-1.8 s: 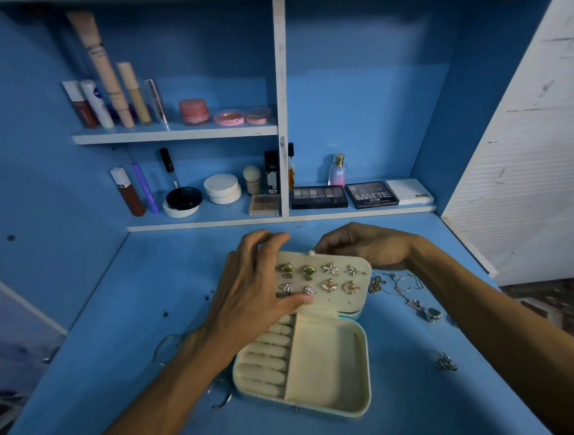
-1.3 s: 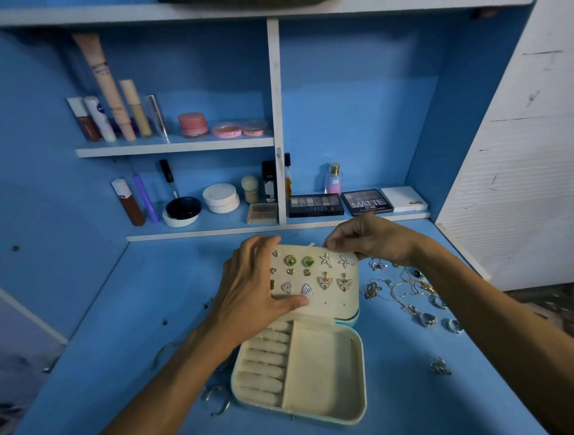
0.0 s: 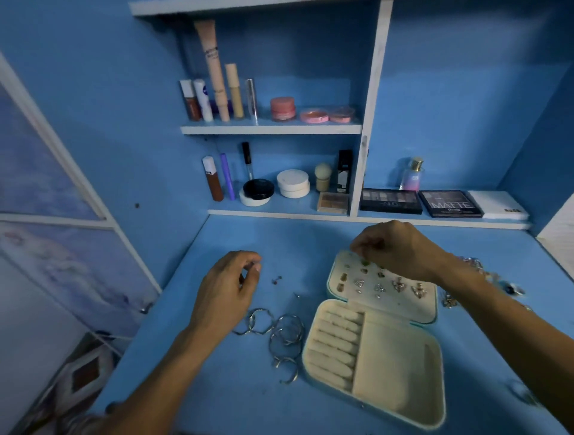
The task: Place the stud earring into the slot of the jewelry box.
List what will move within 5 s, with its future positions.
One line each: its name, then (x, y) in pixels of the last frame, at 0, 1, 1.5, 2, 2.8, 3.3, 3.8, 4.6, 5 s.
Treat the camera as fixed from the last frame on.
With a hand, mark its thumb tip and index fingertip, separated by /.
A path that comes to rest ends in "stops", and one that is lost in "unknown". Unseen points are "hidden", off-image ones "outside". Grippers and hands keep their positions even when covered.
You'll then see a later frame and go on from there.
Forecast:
small stud earring: (298, 296) (293, 290) (339, 258) (394, 290) (394, 294) (395, 303) stops
left hand: (255, 266)/(258, 260) (243, 271)/(246, 265) (274, 265)/(276, 258) (354, 251)/(342, 262) (339, 249)/(338, 240) (338, 252)/(339, 242) (329, 265)/(336, 254) (217, 265)/(220, 255) (220, 266)/(222, 256)
right hand: (363, 249)/(351, 251) (295, 284)/(294, 288) (347, 258)/(339, 258) (402, 291)/(393, 289) (399, 291)/(394, 291) (397, 300)/(394, 296) (368, 263)/(359, 262) (281, 253)/(278, 253) (268, 254)/(269, 257)

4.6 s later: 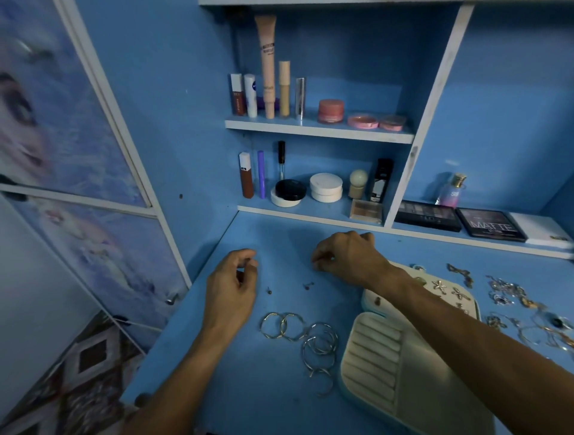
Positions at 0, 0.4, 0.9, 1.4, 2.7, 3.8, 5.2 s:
jewelry box with hinged earring panel: (417, 323) (417, 323) (417, 323) (414, 313) (428, 318) (430, 318) (436, 338)
left hand: (251, 263)/(255, 253) (254, 264)/(257, 255) (276, 268)/(279, 260) (408, 292)/(385, 252) (442, 345)/(398, 252) (441, 348)/(399, 255) (432, 322)/(436, 293)
right hand: (316, 257)/(311, 257) (302, 257)/(302, 260) (337, 254)/(332, 260) (452, 279)/(442, 281) (461, 290)/(452, 294) (454, 331)/(439, 321) (450, 332)/(444, 331)

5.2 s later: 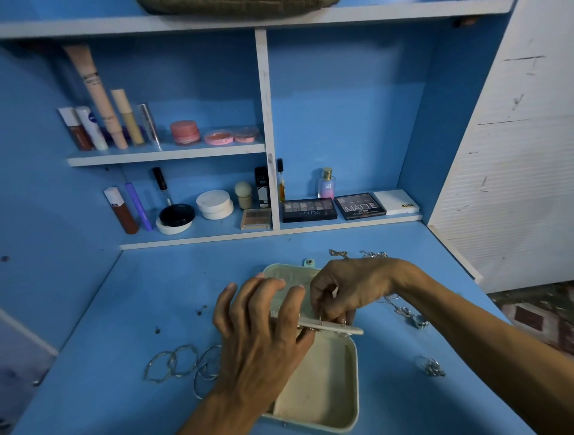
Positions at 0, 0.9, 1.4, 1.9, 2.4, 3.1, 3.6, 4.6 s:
jewelry box with hinged earring panel: (309, 325) (306, 313) (304, 295) (303, 298) (305, 302) (305, 302) (305, 302) (306, 307)
small stud earring: (205, 307) (205, 307) (205, 307) (205, 307) (203, 307) (201, 306) (210, 295) (336, 307)
left hand: (303, 312)/(290, 286) (315, 323)/(287, 264) (322, 309)/(290, 238) (319, 309)/(294, 243) (258, 281)/(255, 268) (157, 306)/(162, 294) (169, 307)/(170, 294) (295, 269)/(310, 252)
right hand: (323, 314)/(318, 315) (331, 305)/(313, 302) (335, 247)/(331, 262) (336, 257)/(332, 264) (327, 255)/(317, 260) (204, 300)/(197, 300) (212, 295)/(210, 294) (342, 308)/(334, 303)

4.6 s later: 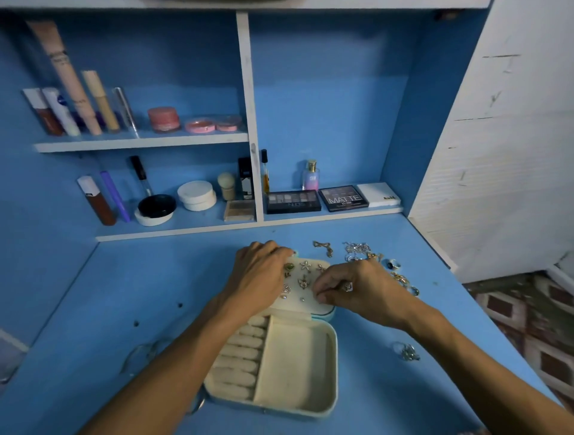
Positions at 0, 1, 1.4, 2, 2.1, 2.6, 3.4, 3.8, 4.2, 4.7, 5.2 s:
left hand: (278, 260)/(293, 243) (243, 259)/(255, 244) (229, 265)/(244, 253) (146, 288)/(152, 273) (136, 292)/(144, 275) (126, 297)/(136, 275) (174, 269)/(180, 258) (265, 268)/(268, 260) (282, 264)/(281, 257) (289, 261)/(280, 246) (301, 268)/(285, 248)
right hand: (323, 297)/(315, 293) (333, 285)/(320, 285) (328, 291)/(314, 294) (216, 267)/(210, 268) (207, 268)/(200, 269) (169, 275)/(169, 274) (228, 254)/(217, 260) (285, 262)/(274, 264) (293, 258)/(286, 262) (293, 260)/(286, 262) (303, 265)/(299, 273)

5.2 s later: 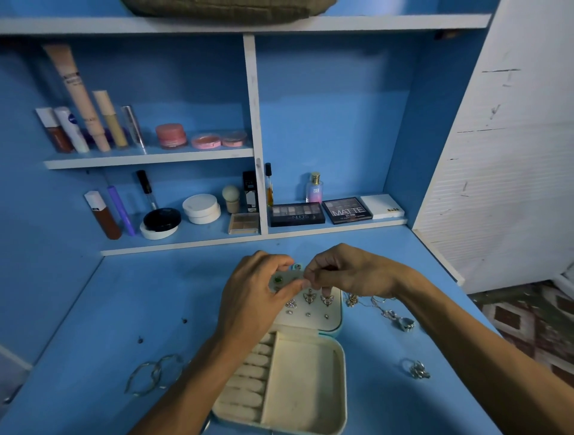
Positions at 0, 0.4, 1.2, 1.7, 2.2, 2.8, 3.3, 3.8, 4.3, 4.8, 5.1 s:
jewelry box with hinged earring panel: (294, 310) (294, 310) (297, 301) (296, 311) (289, 326) stops
left hand: (309, 283)/(292, 262) (321, 279)/(308, 255) (335, 312)/(328, 242) (332, 327)/(313, 294) (323, 323)/(310, 318) (315, 325)/(305, 323) (317, 324)/(306, 323) stops
right hand: (311, 280)/(306, 288) (330, 270)/(323, 280) (346, 266)/(340, 278) (342, 289)/(334, 300) (330, 312)/(326, 322) (336, 316)/(332, 325) stops

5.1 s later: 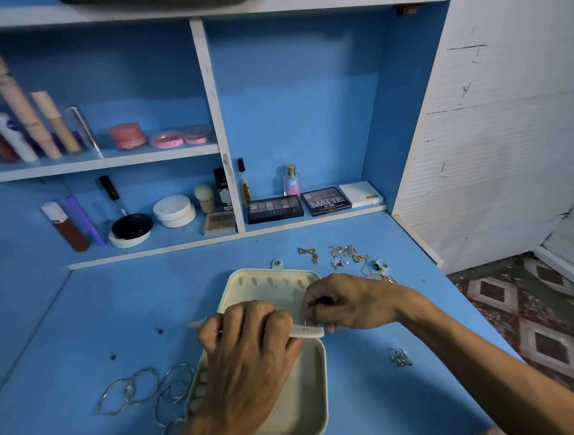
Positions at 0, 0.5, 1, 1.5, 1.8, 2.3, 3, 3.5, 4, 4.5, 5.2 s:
right hand: (315, 311)/(310, 322) (318, 307)/(315, 316) (314, 307)/(307, 309) (323, 314)/(304, 315) (315, 314)/(304, 320) (324, 320)/(317, 324) (327, 330)/(325, 329) (311, 317)/(309, 317) (307, 323)/(308, 323) stops

